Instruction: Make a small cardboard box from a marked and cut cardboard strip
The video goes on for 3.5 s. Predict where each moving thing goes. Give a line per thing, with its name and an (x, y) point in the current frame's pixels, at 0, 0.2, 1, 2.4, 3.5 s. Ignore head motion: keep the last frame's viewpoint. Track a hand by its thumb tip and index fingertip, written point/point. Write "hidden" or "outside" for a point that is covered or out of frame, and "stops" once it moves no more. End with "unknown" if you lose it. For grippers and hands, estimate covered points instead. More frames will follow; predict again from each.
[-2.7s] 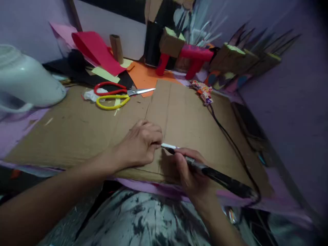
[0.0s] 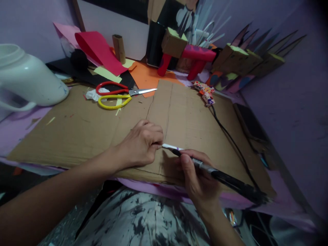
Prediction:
black pen: (215, 174) (220, 175) (216, 165) (185, 160) (185, 160)
white marker with purple band: (171, 147) (171, 147) (150, 139) (152, 143) (151, 143)
left hand: (157, 143)/(157, 149) (159, 144)/(159, 149) (135, 135)/(137, 138) (133, 138)/(137, 144) (132, 139)/(136, 146)
right hand: (181, 158)/(180, 154) (184, 157)/(183, 153) (194, 145)/(196, 141) (169, 146)/(168, 145) (169, 146)/(168, 145)

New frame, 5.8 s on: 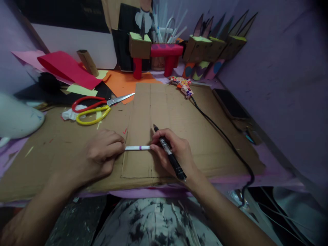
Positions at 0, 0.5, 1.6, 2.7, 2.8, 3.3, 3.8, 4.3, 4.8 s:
black pen: (169, 152) (168, 153) (168, 152) (175, 149) (175, 149) (194, 152) (198, 154) (196, 155) (195, 156)
white marker with purple band: (137, 148) (137, 148) (137, 148) (137, 148) (137, 148) (139, 145) (160, 147) stops
right hand: (153, 145)/(153, 140) (151, 146)/(153, 141) (151, 146)/(153, 141) (160, 141)/(159, 136) (160, 141)/(159, 136) (174, 139)/(176, 134) (179, 146)/(182, 138) (176, 147)/(179, 140) (175, 147)/(178, 142)

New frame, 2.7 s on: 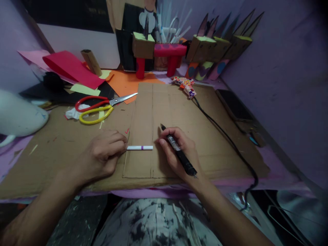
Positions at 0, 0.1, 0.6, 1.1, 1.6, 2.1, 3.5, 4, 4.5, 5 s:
black pen: (178, 150) (178, 150) (196, 154) (201, 155) (199, 157) (197, 157) (207, 153) (199, 152) (191, 151) (188, 151)
white marker with purple band: (139, 148) (139, 148) (142, 145) (162, 147) (163, 148) (163, 148) (162, 147) (168, 147) (165, 146) (164, 146)
left hand: (121, 149)/(127, 155) (122, 149)/(127, 154) (127, 146)/(131, 149) (148, 145)/(150, 151) (146, 145)/(151, 151) (145, 147)/(149, 152) (146, 146)/(148, 153) (149, 145)/(154, 150) (143, 144)/(152, 146) (146, 145)/(151, 148)
right hand: (162, 141)/(161, 137) (162, 141)/(162, 136) (177, 140)/(179, 135) (181, 147)/(184, 139) (178, 148)/(181, 141) (178, 148)/(180, 142) (185, 142)/(189, 136) (187, 146)/(188, 136) (183, 147)/(182, 138) (182, 148)/(180, 138)

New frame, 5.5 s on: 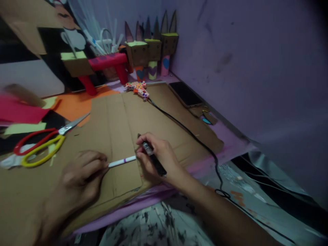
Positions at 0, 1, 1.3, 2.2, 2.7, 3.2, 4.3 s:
black pen: (152, 155) (155, 157) (155, 157) (155, 175) (138, 191) (137, 190) (154, 181)
white marker with purple band: (122, 161) (121, 164) (121, 165) (119, 166) (117, 168) stops
left hand: (104, 165)/(109, 170) (100, 173)/(105, 177) (100, 173)/(103, 178) (100, 173)/(104, 178) (101, 173)/(102, 179) (99, 174)/(102, 180) (99, 171)/(102, 175)
right hand: (142, 155)/(137, 146) (137, 155)/(138, 148) (137, 156)/(138, 149) (129, 167)/(128, 157) (117, 182)/(115, 180) (117, 180)/(113, 180) (129, 171)/(131, 168)

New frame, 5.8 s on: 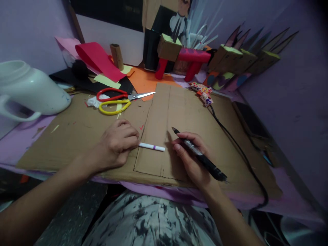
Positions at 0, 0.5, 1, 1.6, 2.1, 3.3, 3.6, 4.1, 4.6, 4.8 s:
black pen: (199, 154) (199, 154) (198, 155) (220, 163) (219, 163) (218, 164) (224, 162) (210, 162) stops
white marker with purple band: (152, 147) (152, 147) (151, 147) (158, 144) (175, 149) (177, 150) (174, 149) (179, 150) stops
left hand: (131, 144)/(136, 150) (130, 144)/(136, 150) (131, 144)/(136, 150) (141, 142)/(144, 146) (161, 145)/(162, 150) (157, 146)/(159, 153) (157, 145)/(161, 152) (161, 144)/(166, 151) stops
right hand: (175, 144)/(177, 136) (175, 145)/(176, 136) (175, 145)/(176, 137) (194, 146)/(198, 139) (196, 152)/(199, 144) (196, 151)/(197, 144) (203, 148)/(205, 142) (194, 153)/(195, 144) (192, 152)/(193, 144) (192, 153)/(192, 145)

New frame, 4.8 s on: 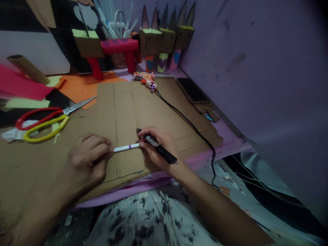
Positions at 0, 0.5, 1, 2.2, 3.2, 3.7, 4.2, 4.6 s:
black pen: (157, 146) (156, 147) (179, 136) (174, 142) (162, 149) (163, 149) (150, 157) (148, 165)
white marker with purple band: (127, 147) (126, 147) (126, 147) (127, 147) (125, 150) (124, 151) stops
left hand: (110, 150)/(112, 156) (108, 151)/(112, 154) (111, 148)/(115, 153) (110, 150)/(115, 153) (103, 156)/(108, 161) stops
right hand: (142, 144)/(137, 137) (141, 144)/(137, 137) (164, 122)/(164, 120) (155, 129)/(154, 125) (142, 143)/(145, 136) (142, 141)/(145, 135) (130, 155)/(125, 151) (124, 160)/(119, 158)

